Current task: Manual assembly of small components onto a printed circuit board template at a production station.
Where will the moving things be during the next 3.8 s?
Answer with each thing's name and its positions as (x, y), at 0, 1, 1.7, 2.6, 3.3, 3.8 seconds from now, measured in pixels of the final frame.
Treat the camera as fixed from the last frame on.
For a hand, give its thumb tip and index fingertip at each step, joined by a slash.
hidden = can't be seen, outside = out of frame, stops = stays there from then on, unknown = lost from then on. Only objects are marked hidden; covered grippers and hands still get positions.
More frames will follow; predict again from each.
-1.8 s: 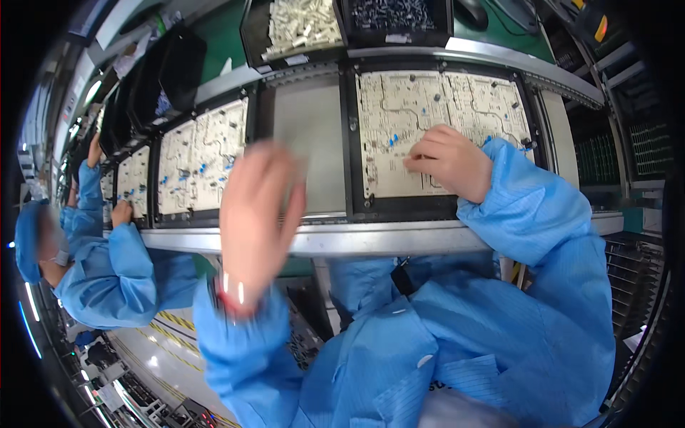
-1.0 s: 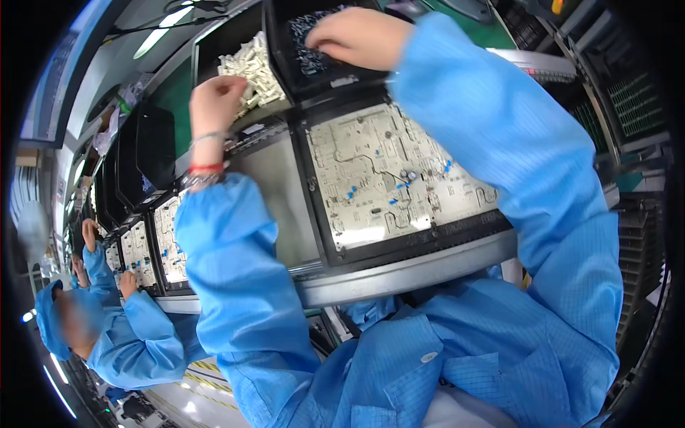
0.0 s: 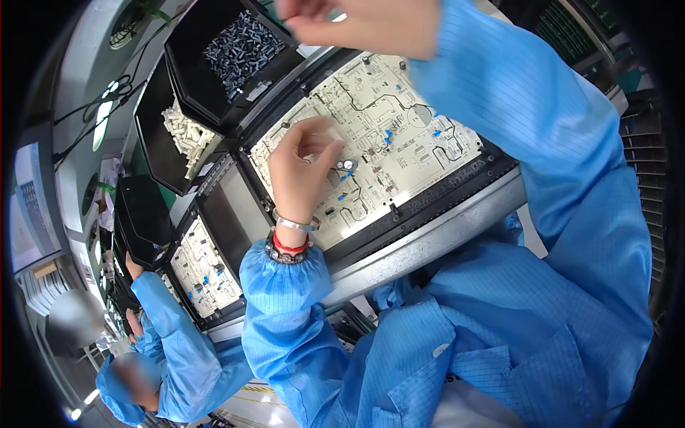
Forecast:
small black capacitor: hidden (411, 33) (425, 45) hidden hidden hidden
left hand: (339, 148)/(330, 126) (333, 152)/(333, 121) (196, 116)/(196, 116) (173, 123)/(172, 122) (406, 96)/(407, 73) (403, 105)/(398, 81)
right hand: (302, 23)/(308, 12) (421, 43)/(416, 34) (435, 49)/(421, 41) (419, 158)/(411, 154) (452, 34)/(445, 25) (452, 34)/(445, 25)

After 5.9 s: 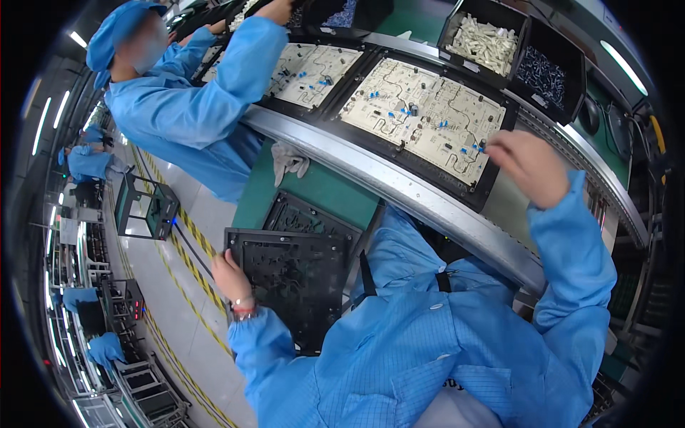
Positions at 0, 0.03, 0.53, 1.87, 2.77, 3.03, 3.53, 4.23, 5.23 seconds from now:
black carrier tray: (289, 287) (289, 289) (435, 236) (575, 230) (576, 228) (586, 239) (580, 229) stops
white circuit board: hidden hidden hidden hidden hidden hidden (637, 213) (626, 252) (571, 225)
left hand: (228, 251)/(226, 254) (227, 253)/(225, 255) (389, 272)/(333, 149) (520, 204)/(521, 175) (532, 211)/(530, 180) (547, 230)/(548, 195) (532, 215)/(536, 190) (539, 209)/(543, 171) (542, 245)/(558, 225)
right hand: (489, 156)/(493, 148) (475, 167)/(476, 154) (515, 262)/(506, 240) unknown

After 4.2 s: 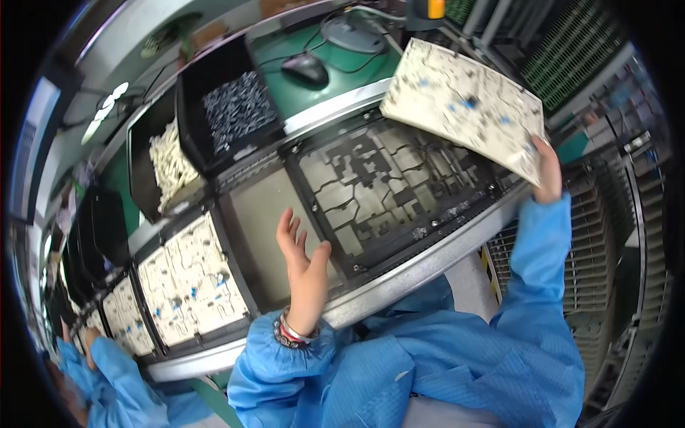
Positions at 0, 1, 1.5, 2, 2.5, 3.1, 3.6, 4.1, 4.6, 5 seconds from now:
white circuit board: (466, 105) (383, 177) stops
left hand: (321, 248)/(292, 211) (362, 259)/(356, 228) (354, 272)/(354, 236) (349, 254)/(353, 233) (309, 168)/(314, 138) (302, 167)/(306, 138) (306, 166)/(309, 157) (197, 147)/(200, 135) (221, 150)/(220, 149) (226, 144)/(223, 143)
right hand: (529, 135)/(520, 126) (449, 156)/(437, 136) (440, 215)/(428, 205) (490, 191)/(477, 174) (459, 136)/(451, 126) (371, 119)/(372, 113) (416, 97)/(422, 94) (274, 104)/(270, 105) (304, 109)/(300, 107) (372, 204)/(367, 201)

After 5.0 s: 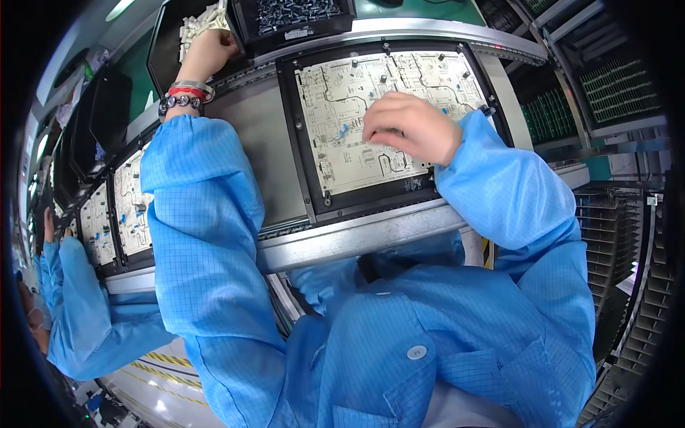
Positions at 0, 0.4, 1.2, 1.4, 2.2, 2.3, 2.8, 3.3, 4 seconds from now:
small white connector: hidden hidden (263, 25) (326, 36) hidden hidden hidden hidden hidden
left hand: (236, 44)/(234, 44) (238, 44)/(235, 41) (261, 18)/(261, 11) (318, 28)/(323, 16) (390, 108)/(394, 82) (391, 105)/(393, 84) (390, 97)/(395, 90) (248, 48)/(246, 44) outside
right hand: (377, 138)/(372, 134) (372, 151)/(370, 146) (374, 150)/(369, 147) (377, 162)/(368, 155) (444, 17)/outside (449, 14)/outside outside (415, 71)/(409, 70) (437, 107)/(430, 97)

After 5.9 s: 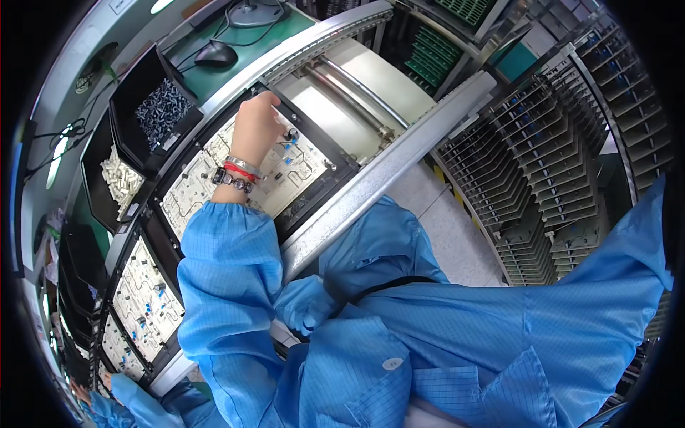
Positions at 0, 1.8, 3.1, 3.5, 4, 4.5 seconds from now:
white circuit board: hidden outside outside (404, 17) (354, 235) (354, 142)
black carrier tray: hidden hidden (308, 380) (308, 407) (217, 268) (340, 152)
left hand: (279, 125)/(277, 106) (260, 138)/(264, 114) (273, 418)/(285, 420) outside (98, 270)/(118, 265) outside/(292, 27)

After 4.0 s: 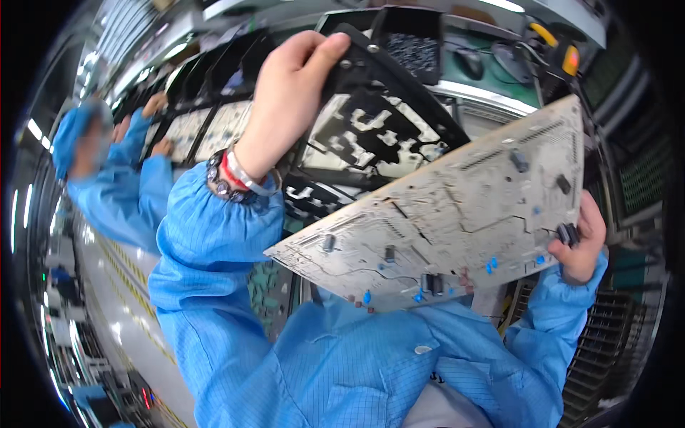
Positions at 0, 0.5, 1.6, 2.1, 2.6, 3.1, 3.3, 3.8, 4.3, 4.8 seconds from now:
white circuit board: (449, 219) (494, 186) (529, 193) (539, 200) (536, 184) (532, 183) stops
black carrier tray: (369, 134) (489, 170) (522, 192) (531, 186) stops
left hand: (343, 38)/(337, 58) (546, 80)/(523, 88) (480, 158)/(485, 142) (491, 198)/(499, 145) (482, 215)/(498, 173) (480, 224)/(497, 185) (479, 233)/(495, 203) (479, 230)/(489, 201) (478, 224)/(491, 204) (478, 210)/(490, 205)
right hand: (552, 247)/(562, 181) (555, 189)/(556, 158) (580, 199)/(579, 193) (594, 206)/(593, 202) (592, 204)/(592, 199) (590, 202)/(591, 198) (585, 204)/(591, 193) (559, 233)/(558, 209) (546, 249)/(547, 217) (543, 234)/(544, 217)

